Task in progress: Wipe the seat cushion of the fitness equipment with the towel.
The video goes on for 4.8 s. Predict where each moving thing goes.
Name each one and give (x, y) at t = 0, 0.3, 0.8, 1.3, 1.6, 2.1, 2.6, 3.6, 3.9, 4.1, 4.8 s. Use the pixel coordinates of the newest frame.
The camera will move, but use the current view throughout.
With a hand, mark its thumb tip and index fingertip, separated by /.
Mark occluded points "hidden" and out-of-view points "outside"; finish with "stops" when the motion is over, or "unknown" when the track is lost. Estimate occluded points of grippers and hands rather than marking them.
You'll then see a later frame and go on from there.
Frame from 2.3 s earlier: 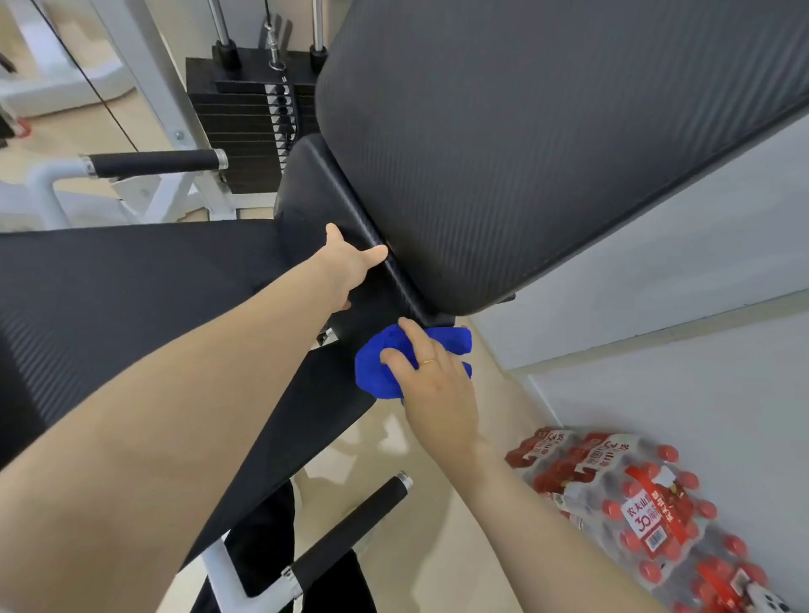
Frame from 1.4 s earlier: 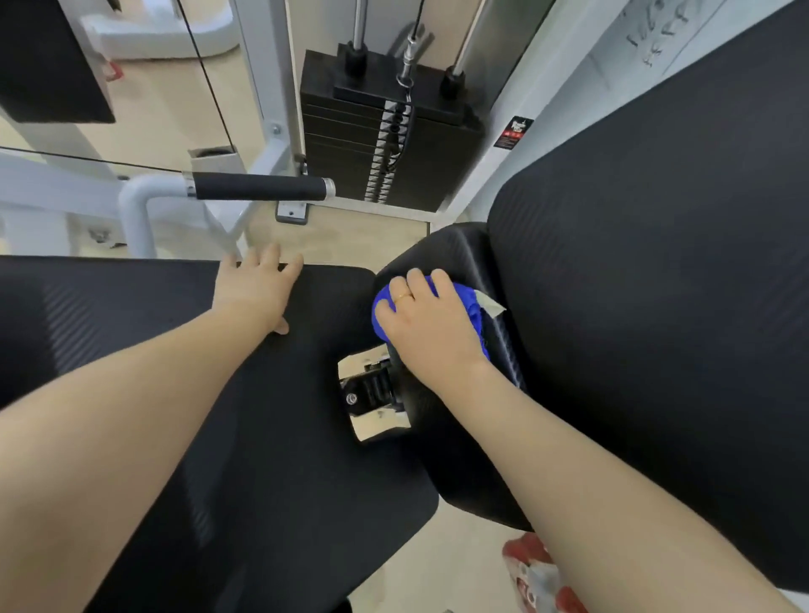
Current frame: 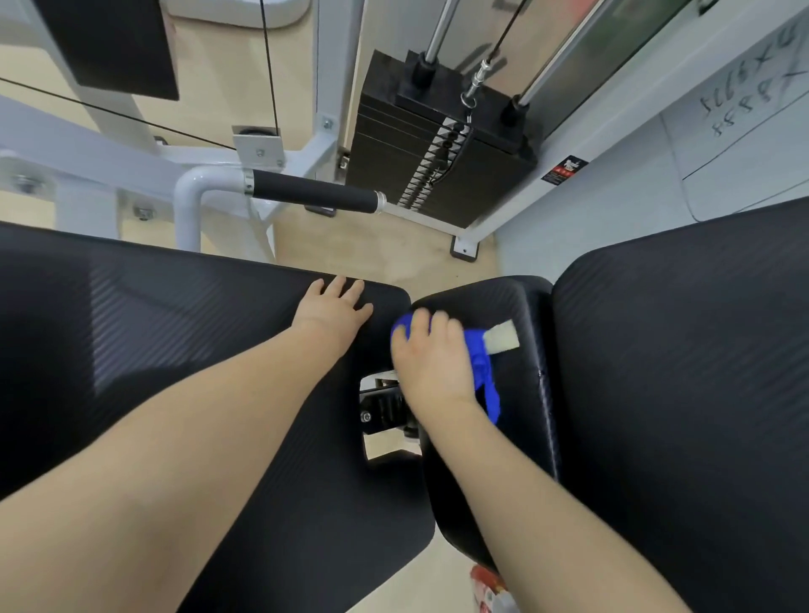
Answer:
blue towel: (473, 355) (484, 308) (541, 276) (542, 292) (502, 334) (504, 362) (531, 361) (491, 377) (484, 447) (473, 349) (476, 408)
left hand: (327, 343)/(372, 295) (326, 343)/(371, 296) (319, 349)/(371, 295) (344, 348)/(371, 302) (346, 358)/(361, 315) (331, 416)/(361, 325) (341, 397)/(361, 327) (353, 439)/(365, 351) (353, 445)/(364, 358) stops
right hand: (416, 347)/(410, 324) (420, 291)/(427, 286) (479, 259)/(476, 252) (484, 315)/(472, 298) (436, 350)/(427, 330) (440, 383)/(431, 350) (461, 366)/(447, 360) (428, 389)/(427, 390) (423, 453)/(419, 439) (415, 353)/(413, 353) (418, 407)/(413, 397)

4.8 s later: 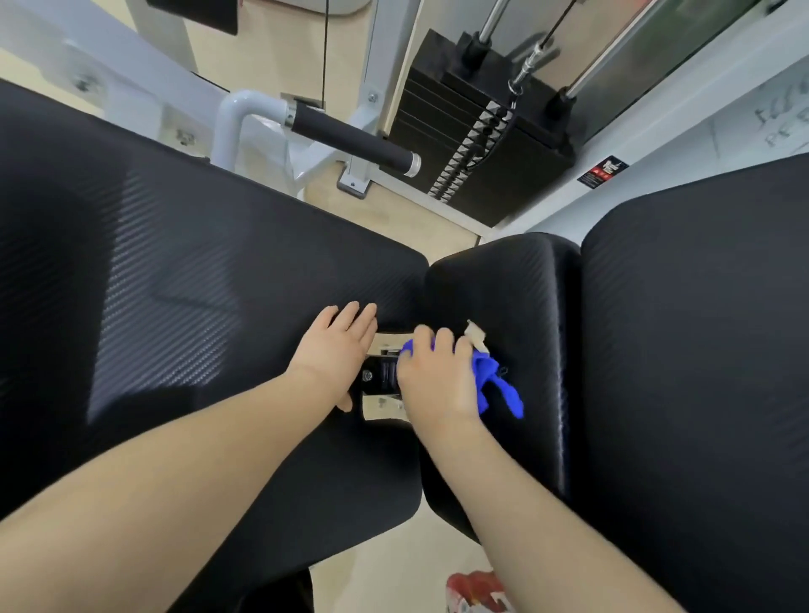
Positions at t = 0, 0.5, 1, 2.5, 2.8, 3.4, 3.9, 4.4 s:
blue towel: (483, 373) (500, 396) (524, 354) (494, 410) (480, 512) (344, 479) (285, 431) (334, 425)
left hand: (352, 398)/(376, 308) (348, 397)/(374, 308) (356, 382)/(372, 308) (353, 481)/(360, 381) (353, 481)/(362, 380) (329, 334)/(367, 320) (195, 353)/(258, 304) (236, 369)/(279, 319)
right hand: (423, 362)/(420, 355) (429, 387)/(422, 376) (456, 355)/(446, 357) (431, 397)/(427, 389) (425, 506)/(417, 487) (348, 515)/(346, 455) (286, 463)/(279, 404) (345, 440)/(346, 404)

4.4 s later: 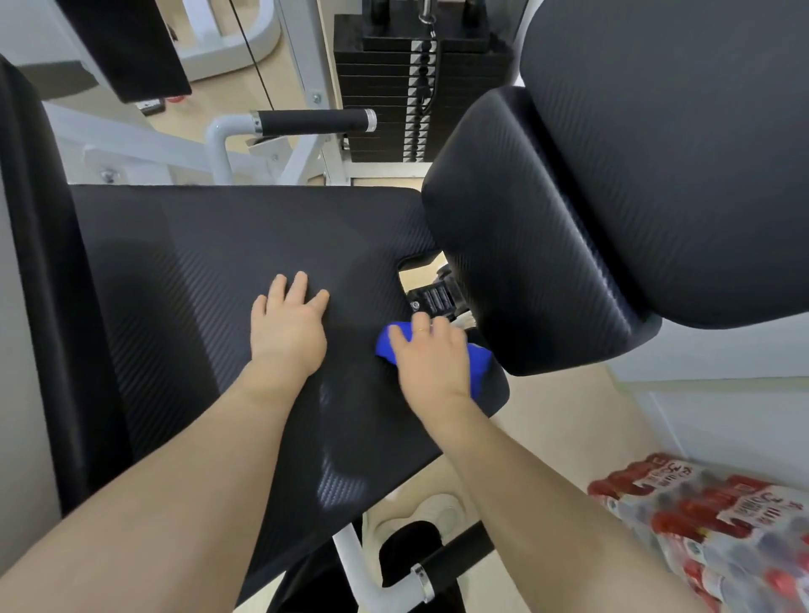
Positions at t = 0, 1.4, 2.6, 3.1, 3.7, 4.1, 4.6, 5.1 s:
blue towel: (402, 339) (520, 376) (534, 380) outside outside outside hidden hidden
left hand: (306, 324)/(321, 278) (465, 334)/(463, 281) (610, 285)/(581, 166) (588, 265)/(601, 159) outside outside unknown
right hand: (415, 344)/(404, 322) (539, 384)/(529, 353) (571, 367)/(568, 357) outside outside unknown

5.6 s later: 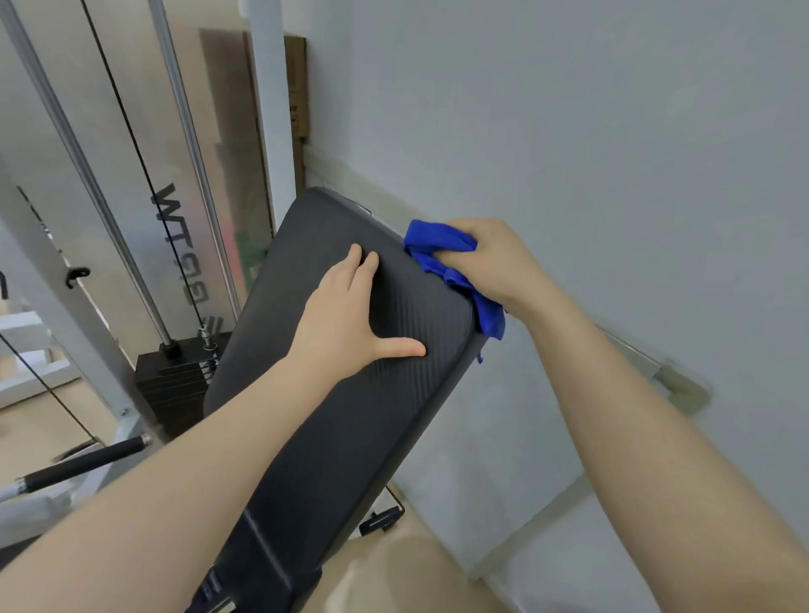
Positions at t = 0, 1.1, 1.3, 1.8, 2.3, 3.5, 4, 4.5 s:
blue towel: (445, 259) (346, 195) (323, 176) (301, 178) (273, 230) (257, 300) (272, 268) (244, 324)
left hand: (426, 347)/(373, 245) (335, 281)/(290, 203) (333, 278)/(289, 202) (337, 277)/(291, 203) (248, 361)/(248, 341) (227, 403)/(222, 380) (228, 405)/(223, 382) (220, 435)/(212, 419)
right hand: (446, 256)/(439, 266) (355, 194)/(340, 199) (334, 179)/(328, 183) (321, 181)/(310, 185) (241, 273)/(247, 274) (215, 325)/(228, 332) (234, 293)/(248, 306) (203, 356)/(214, 358)

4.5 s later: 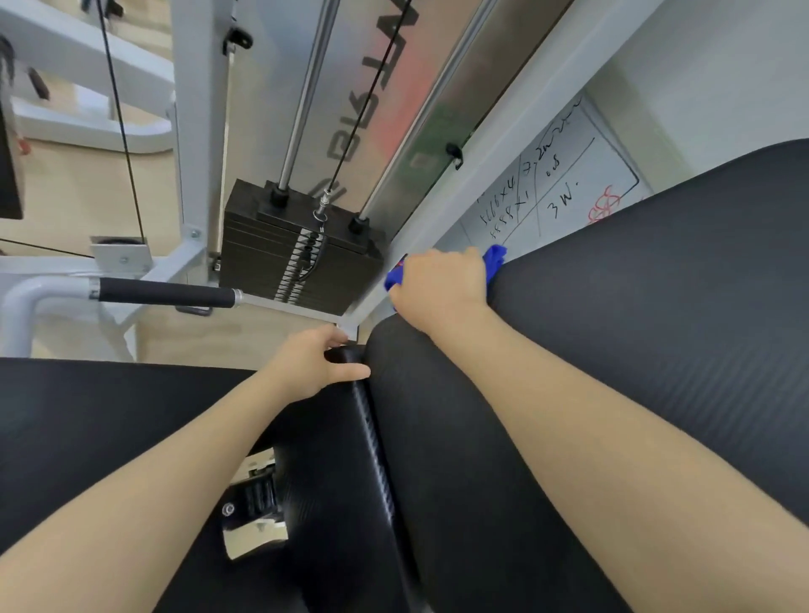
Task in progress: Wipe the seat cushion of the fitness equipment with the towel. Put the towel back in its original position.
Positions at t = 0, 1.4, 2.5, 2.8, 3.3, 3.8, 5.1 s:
blue towel: (485, 262) (333, 341) (513, 337) (544, 356) (665, 374) outside hidden
left hand: (365, 373)/(347, 337) (249, 418)/(280, 388) (371, 418)/(383, 352) (380, 445)/(392, 376) (398, 522)/(408, 456) outside unknown
right hand: (404, 270)/(416, 279) (287, 358)/(289, 359) (507, 404)/(506, 387) (500, 433)/(525, 396) (661, 460)/(667, 448) outside unknown

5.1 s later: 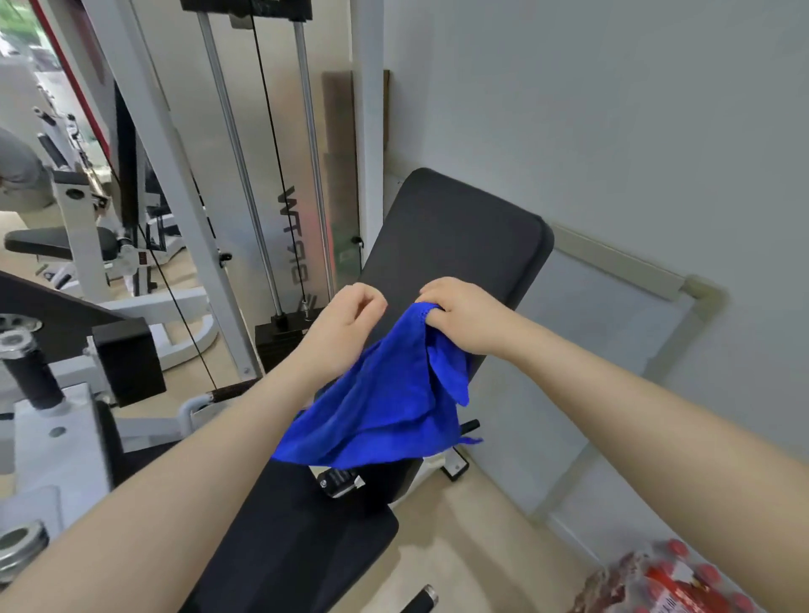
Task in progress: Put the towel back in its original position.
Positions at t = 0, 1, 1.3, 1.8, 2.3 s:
blue towel: (386, 398) (472, 463) (548, 481) (729, 552) outside
left hand: (380, 299)/(388, 311) (443, 389)/(458, 401) (622, 466)/(583, 456) (741, 509)/(720, 506) (773, 528)/(762, 526)
right hand: (432, 305)/(433, 328) (571, 421)/(536, 425) (594, 407)/(579, 426) outside/(803, 525) outside

